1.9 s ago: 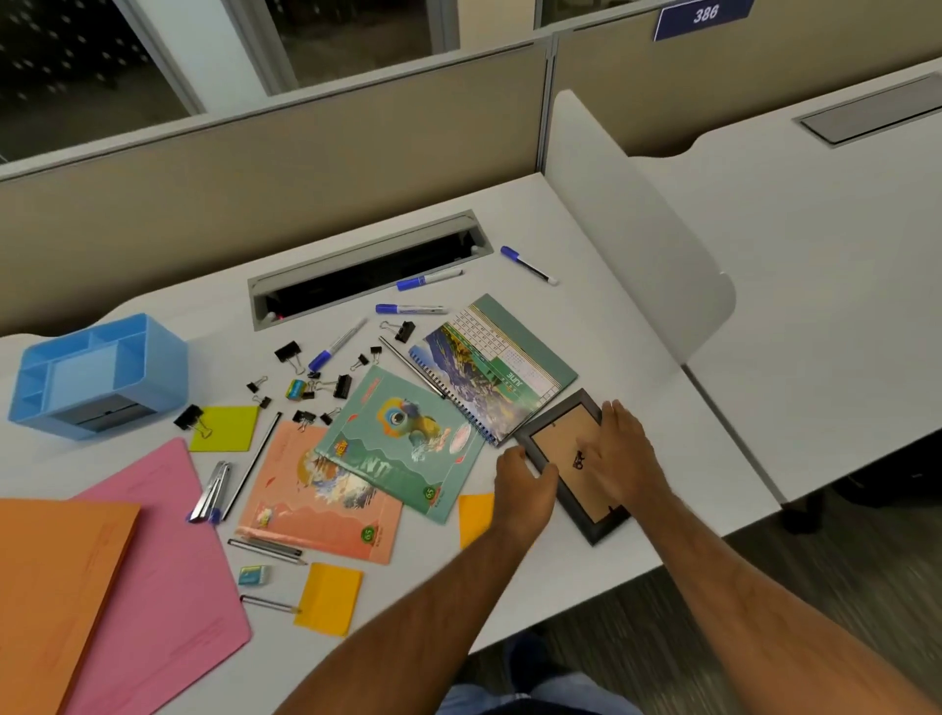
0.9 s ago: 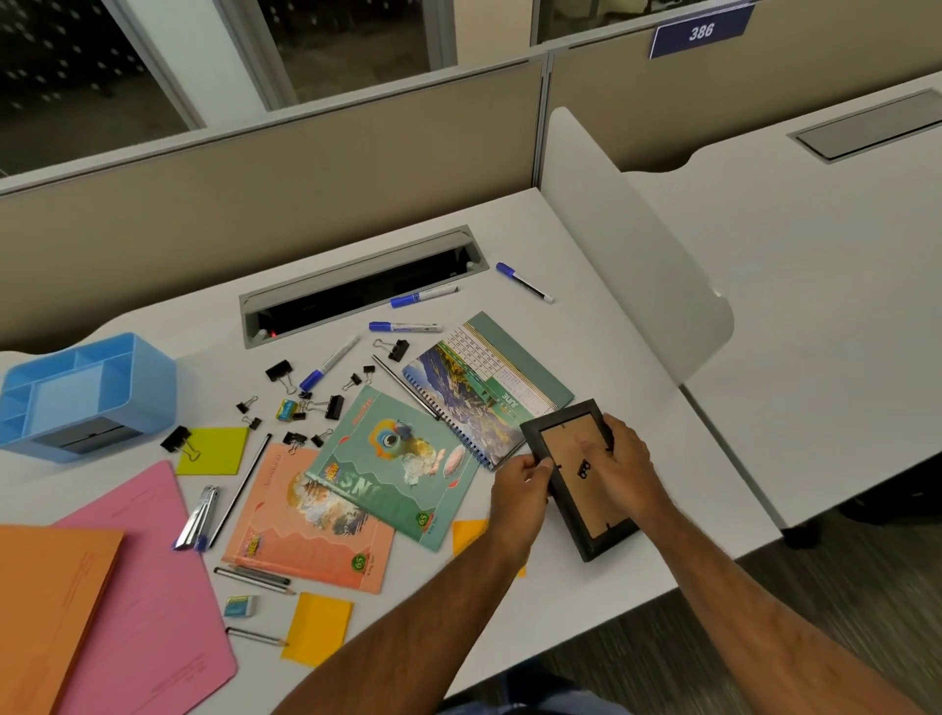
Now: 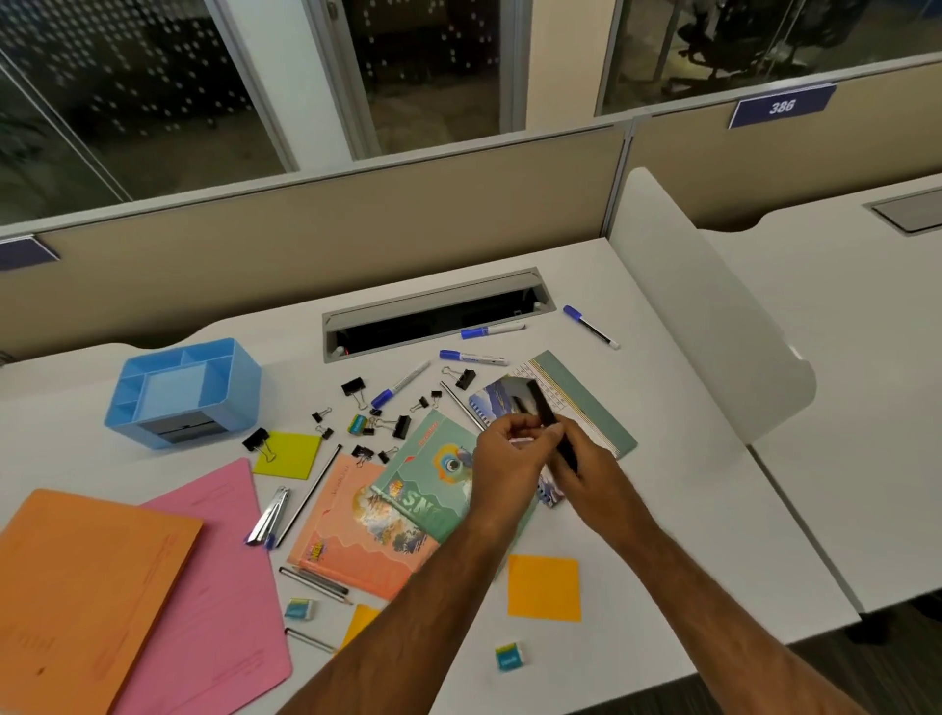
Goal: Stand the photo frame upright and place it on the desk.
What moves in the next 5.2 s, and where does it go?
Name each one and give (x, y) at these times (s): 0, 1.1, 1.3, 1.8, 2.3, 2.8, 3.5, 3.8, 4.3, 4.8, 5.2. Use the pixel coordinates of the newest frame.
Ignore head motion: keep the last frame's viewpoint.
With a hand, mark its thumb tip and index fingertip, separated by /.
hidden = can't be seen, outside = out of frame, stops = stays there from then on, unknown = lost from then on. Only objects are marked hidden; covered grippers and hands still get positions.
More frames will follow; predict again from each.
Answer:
brown photo frame with emoji picture: (551, 423) (487, 385) (499, 357) (532, 272) (565, 210) (591, 209) stops
left hand: (554, 424)/(543, 415) (444, 381)/(450, 378) (459, 351)/(460, 352) (496, 267)/(493, 265) (533, 211)/(530, 206) (572, 210)/(562, 204) (577, 215)/(554, 202) (576, 221)/(553, 205) (576, 233)/(556, 212) (559, 228)/(563, 214) (556, 215)/(557, 207)
right hand: (542, 448)/(541, 414) (537, 387)/(535, 379) (544, 367)/(543, 358) (568, 289)/(574, 275) (595, 224)/(605, 209) (608, 230)/(627, 215) (607, 229)/(627, 218) (606, 232)/(627, 220) (596, 248)/(622, 236) (601, 258)/(625, 242) (592, 252)/(617, 234)

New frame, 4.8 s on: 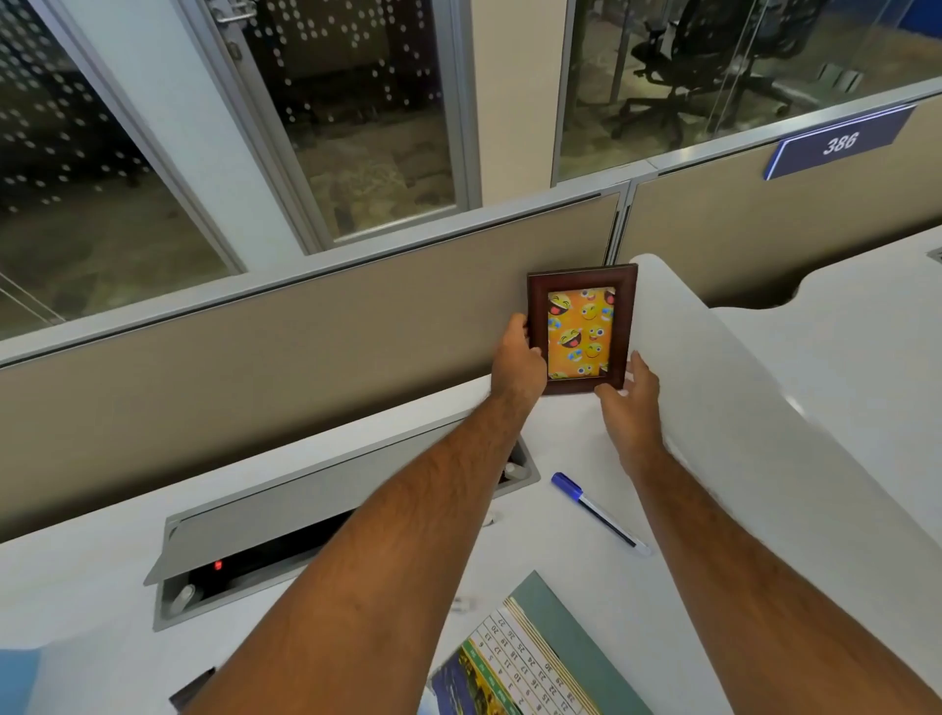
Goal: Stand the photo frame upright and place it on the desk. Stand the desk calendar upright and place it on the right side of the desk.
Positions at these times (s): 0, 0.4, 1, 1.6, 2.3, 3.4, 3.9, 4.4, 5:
spiral desk calendar: (533, 663) (533, 663) (533, 663) (533, 663) (533, 663) (533, 663) (555, 659) (570, 668) (581, 672)
left hand: (530, 349)/(533, 325) (524, 328)/(523, 312) (551, 333)/(530, 314) (546, 349)/(517, 316) (498, 384)/(466, 340) outside/(400, 678) outside outside outside
right hand: (599, 385)/(631, 354) (584, 377)/(617, 345) (582, 376)/(623, 349) (587, 385)/(628, 362) (563, 446)/(608, 414) outside/(575, 688) outside outside outside

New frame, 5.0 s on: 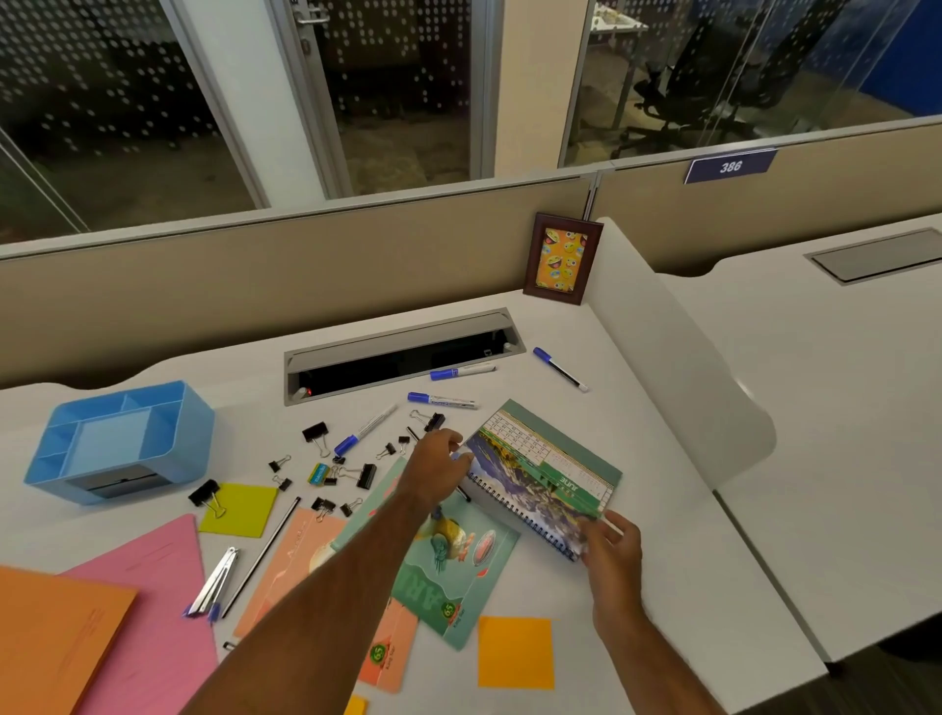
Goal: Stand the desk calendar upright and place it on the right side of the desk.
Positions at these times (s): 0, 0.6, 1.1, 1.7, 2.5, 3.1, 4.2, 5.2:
spiral desk calendar: (539, 478) (543, 457) (539, 462) (546, 445) (556, 420) (564, 422) (563, 394) (561, 391)
left hand: (466, 454)/(455, 436) (465, 428)/(455, 418) (473, 410)/(463, 401) (484, 381)/(466, 394) (495, 351)/(503, 382) (501, 353)/(515, 368) (506, 321)/(512, 346) (495, 325)/(503, 350)
right hand: (580, 524)/(599, 513) (618, 496)/(636, 481) (617, 482)/(639, 473) (634, 437)/(645, 451) (640, 393)/(617, 404) (635, 402)/(623, 409) (626, 404)/(619, 399) (568, 363)/(573, 362)

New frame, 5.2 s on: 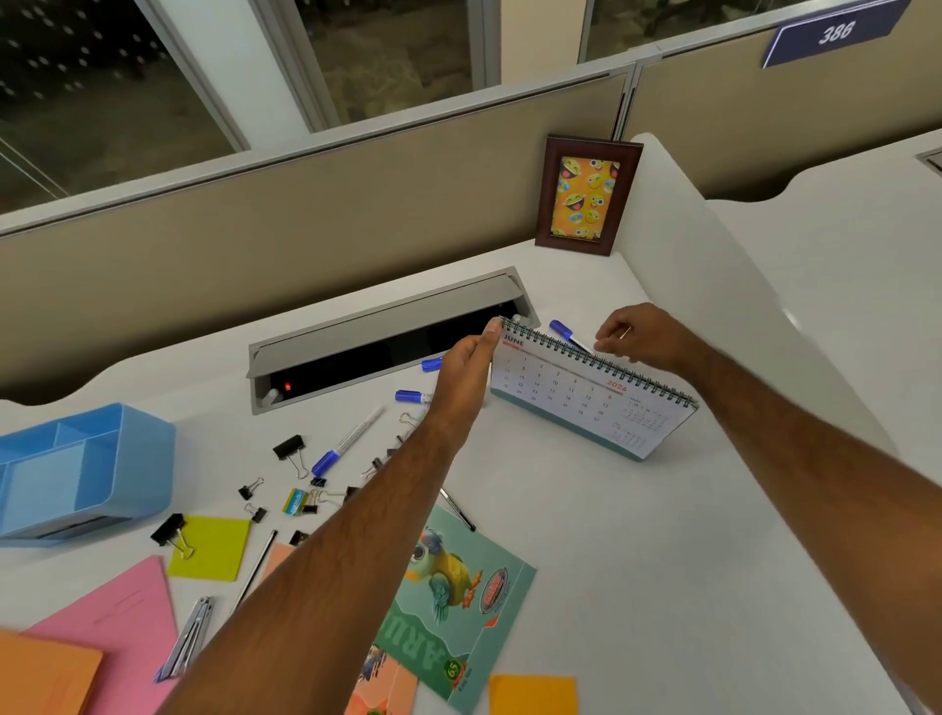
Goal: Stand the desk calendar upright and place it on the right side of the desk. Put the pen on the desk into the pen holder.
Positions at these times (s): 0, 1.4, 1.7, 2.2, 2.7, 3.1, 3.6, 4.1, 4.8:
black marker with blue cap: (577, 341) (576, 256) (494, 335) (347, 483) (113, 479) (22, 422) (98, 417) stops
white marker with blue cap: (417, 397) (417, 397) (417, 397) (417, 397) (417, 397) (417, 397) (420, 403) (422, 397) (296, 423)
left hand: (492, 320)/(507, 346) (457, 335)/(465, 349) (433, 363)/(438, 353) (329, 451)/(316, 424) (114, 457)/(92, 455) (26, 408)/(11, 406) (113, 417)/(104, 413) (111, 428)/(83, 412) (248, 435)/(249, 415)
right hand: (595, 348)/(602, 345) (574, 277)/(585, 272) (497, 359)/(507, 357) (367, 486)/(379, 477) (371, 509)/(361, 502) (415, 463)/(414, 450) (445, 412)/(452, 409) (436, 401)/(442, 394) (319, 441)/(316, 434)

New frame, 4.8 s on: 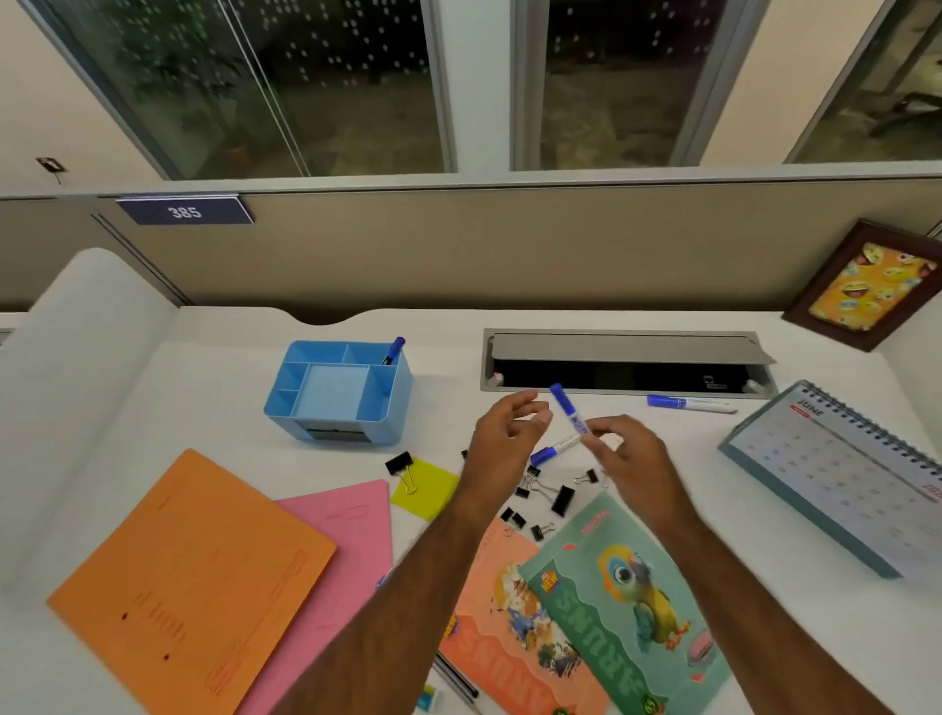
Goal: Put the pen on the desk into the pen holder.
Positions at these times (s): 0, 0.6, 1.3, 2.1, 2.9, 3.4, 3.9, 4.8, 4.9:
white marker with blue cap: (571, 413) (503, 418) (363, 326) (389, 355) (389, 355) (389, 355) (389, 355) hidden hidden
white marker with blue cap: (690, 404) (690, 404) (675, 399) (665, 411) (531, 402) (415, 353) (364, 334) (382, 354) (382, 354)
left hand: (544, 409)/(538, 392) (502, 401)/(490, 391) (362, 322)/(358, 303) (388, 354)/(378, 330) (525, 403)/(519, 384) (395, 340)/(391, 328) (361, 327)/(359, 317) (387, 369)/(380, 360) (413, 377)/(411, 371)
right hand: (584, 435)/(582, 428) (572, 436)/(572, 424) (689, 419)/(683, 395) (668, 417)/(664, 405) (538, 414)/(534, 400) (548, 434)/(539, 426) (572, 447)/(566, 434) (556, 446)/(553, 437) (547, 438)/(546, 432)

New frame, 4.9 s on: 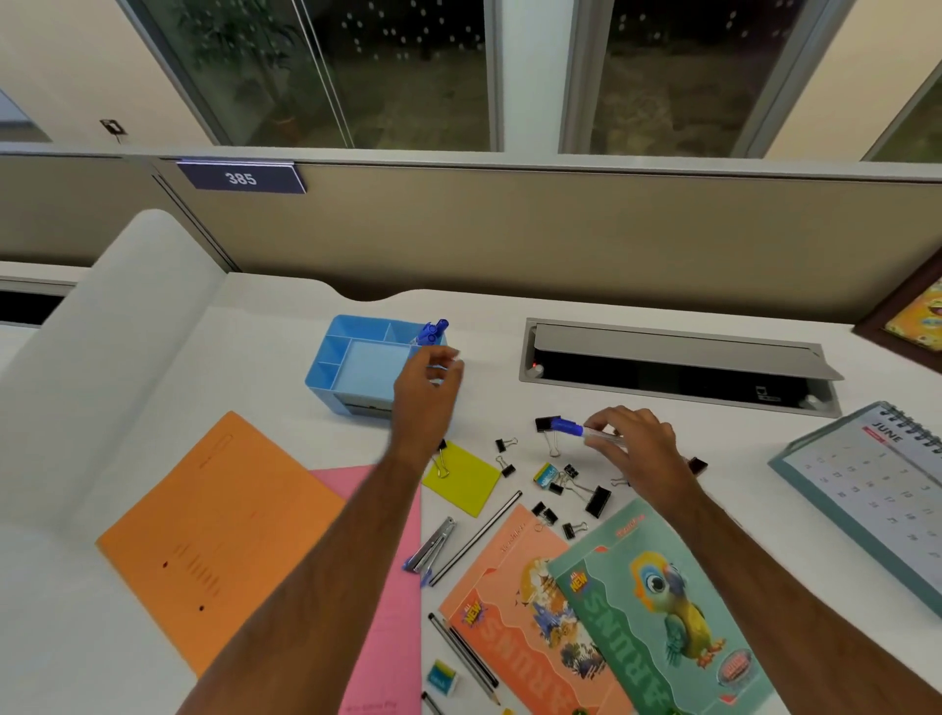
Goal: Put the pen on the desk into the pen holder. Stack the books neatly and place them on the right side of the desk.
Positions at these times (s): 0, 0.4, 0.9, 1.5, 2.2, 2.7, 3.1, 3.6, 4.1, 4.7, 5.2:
white marker with blue cap: (589, 432) (540, 422) (462, 360) (400, 311) (436, 338) stops
green book with parrot cover: (658, 616) (658, 616) (658, 616) (658, 616) (658, 616) (658, 616) (658, 616) (649, 623) (646, 621) (649, 633) (639, 645)
left hand: (458, 361)/(456, 355) (538, 410)/(529, 403) (449, 348)/(441, 338) (394, 300)/(391, 290) (444, 340)/(439, 322) (518, 444)/(524, 428) (577, 498)/(580, 487) (592, 574)/(573, 536) (592, 596)/(551, 582) (616, 645)/(611, 610) (580, 620)/(587, 594)
right hand: (589, 436)/(588, 430) (545, 431)/(548, 427) (555, 438)/(560, 426) (591, 453)/(596, 439) (620, 463)/(622, 456) (654, 528)/(655, 522) (682, 578)/(686, 566) (695, 617)/(702, 596) (682, 642)/(694, 591) (675, 675)/(699, 602) (678, 638)/(693, 623)

